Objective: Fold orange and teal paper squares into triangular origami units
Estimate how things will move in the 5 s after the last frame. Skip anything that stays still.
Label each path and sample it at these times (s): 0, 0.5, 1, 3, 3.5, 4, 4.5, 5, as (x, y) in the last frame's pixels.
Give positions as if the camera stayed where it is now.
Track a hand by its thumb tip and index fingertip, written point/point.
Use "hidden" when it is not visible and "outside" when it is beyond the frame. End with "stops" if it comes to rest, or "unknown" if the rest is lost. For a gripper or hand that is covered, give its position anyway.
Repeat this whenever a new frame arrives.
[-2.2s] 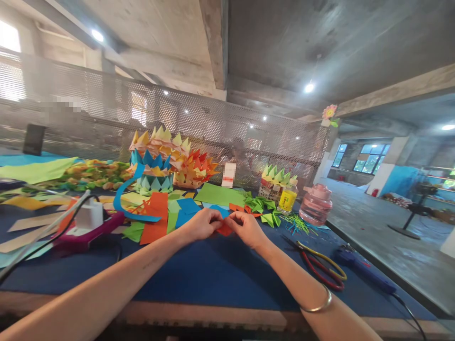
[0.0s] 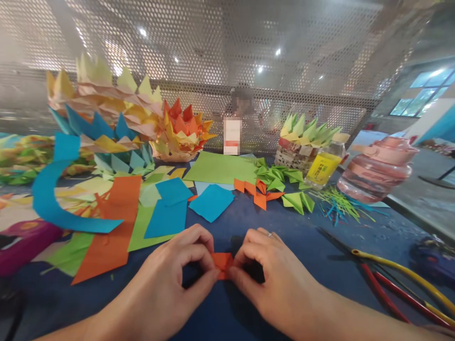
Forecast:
orange origami paper piece: (223, 264) (224, 266) (222, 267) (227, 293) (227, 288) (228, 294) (230, 291) (234, 291)
left hand: (211, 264)/(207, 281) (211, 262)/(210, 272) (202, 267)/(217, 282) unknown
right hand: (231, 268)/(237, 279) (234, 269)/(239, 272) (241, 272)/(229, 257) (235, 293)/(244, 304) (237, 290)/(242, 301) (239, 287)/(238, 280) (242, 270)/(235, 270) (247, 243)/(244, 251)

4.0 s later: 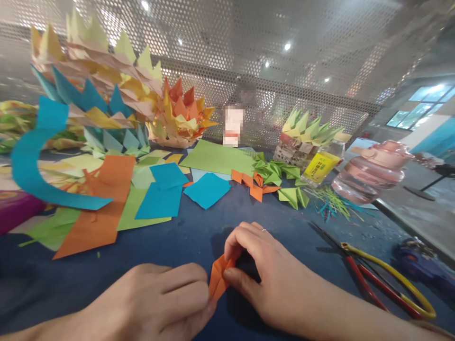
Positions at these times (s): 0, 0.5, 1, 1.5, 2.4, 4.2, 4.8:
orange origami paper piece: (220, 278) (222, 275) (226, 274) (225, 287) (264, 188) hidden hidden
teal paper square: hidden hidden hidden hidden hidden (222, 210) (228, 218)
stack of teal paper squares: (207, 190) (207, 190) (207, 190) (207, 190) (207, 190) (221, 239) (207, 309)
left hand: (213, 293)/(201, 316) (217, 296)/(193, 323) (191, 315)/(207, 339) (174, 328)/outside (206, 221)/(208, 218) (214, 207)/(216, 203) (223, 217)/(225, 217)
right hand: (230, 272)/(231, 265) (235, 256)/(228, 256) (241, 232)/(238, 239) (240, 255)/(242, 261) (268, 180)/(270, 176) (246, 226)/(233, 225) (227, 229)/(229, 207)

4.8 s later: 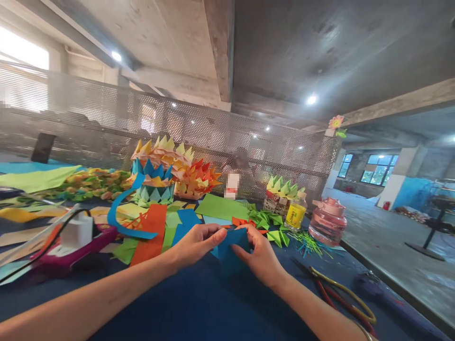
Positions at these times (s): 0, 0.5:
teal paper square: (232, 241) (228, 230)
left hand: (230, 236)/(229, 242) (220, 226)/(221, 226)

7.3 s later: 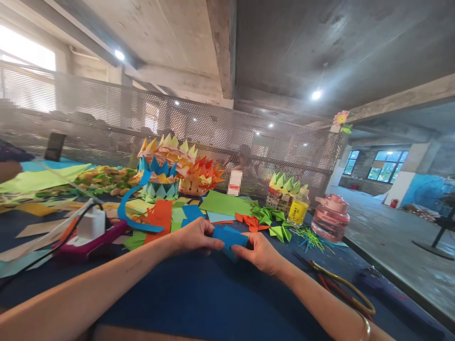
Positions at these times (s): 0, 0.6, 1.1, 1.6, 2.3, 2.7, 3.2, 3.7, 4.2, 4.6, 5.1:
teal paper square: (230, 238) (231, 236) (230, 239) (229, 243) (230, 238) (224, 241) (231, 250) (228, 252) (225, 248) (225, 249) (227, 253)
left hand: (223, 244)/(212, 249) (223, 239)/(216, 245) (223, 228)/(222, 232) (223, 231)/(222, 236) (220, 250)/(231, 232) (218, 252)/(229, 234) (214, 277)/(228, 273) (219, 268)/(227, 270) (220, 246)/(226, 261) (219, 254)/(228, 261) (220, 259)/(224, 271)
right hand: (228, 251)/(238, 255) (232, 245)/(240, 249) (233, 244)/(239, 249) (234, 248)/(236, 252) (235, 255)/(230, 227) (231, 254)/(224, 260) (238, 261)/(233, 266) (230, 265)/(237, 269) (231, 261)/(237, 264) (231, 263)/(237, 265) (240, 267)/(235, 257)

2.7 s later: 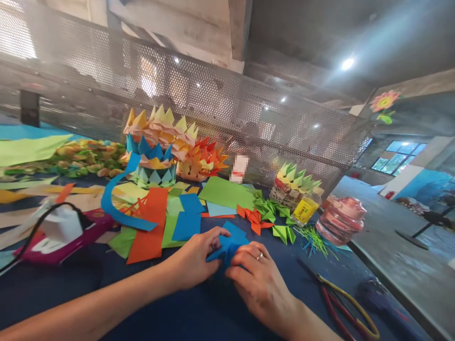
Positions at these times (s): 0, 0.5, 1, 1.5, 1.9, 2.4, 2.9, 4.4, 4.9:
teal paper square: (225, 251) (232, 263) (228, 264) (226, 260) (225, 259) (227, 263) (226, 264) (223, 264) (219, 267)
left hand: (218, 262)/(230, 240) (211, 297)/(227, 292) (218, 290)/(227, 288) (220, 269)/(225, 281) (218, 276)/(228, 278) (220, 281)/(222, 288) (203, 260)/(229, 261) (227, 282)/(230, 290) (219, 288)/(225, 294)
right hand: (233, 273)/(224, 279) (240, 281)/(233, 285) (230, 280)/(238, 283) (231, 271)/(238, 277) (231, 272)/(237, 277) (240, 277)/(236, 268) (243, 271)/(234, 279) (243, 281)/(228, 278) (226, 272)/(233, 278)

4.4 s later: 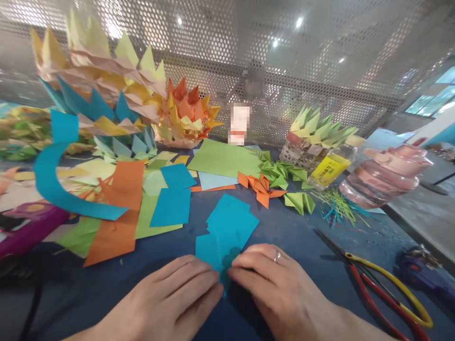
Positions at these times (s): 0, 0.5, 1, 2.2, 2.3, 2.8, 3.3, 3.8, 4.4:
teal paper square: (215, 258) (213, 258) (213, 258) (214, 257) (214, 257) (215, 257) (215, 259) (218, 262) (223, 267)
left hand: (216, 295)/(227, 292) (205, 303)/(221, 294) (203, 303)/(220, 295) (204, 305)/(222, 296) (201, 306)/(221, 298) (201, 304)/(221, 297) (194, 299)/(223, 286) (188, 237)/(220, 236) (204, 281)/(211, 295)
right hand: (246, 279)/(224, 273) (223, 262)/(233, 267) (226, 258)/(233, 267) (225, 266)/(236, 258) (226, 263)/(235, 257) (243, 248)/(236, 255) (243, 248)/(237, 257) (228, 278)/(238, 252) (244, 269)/(234, 276)

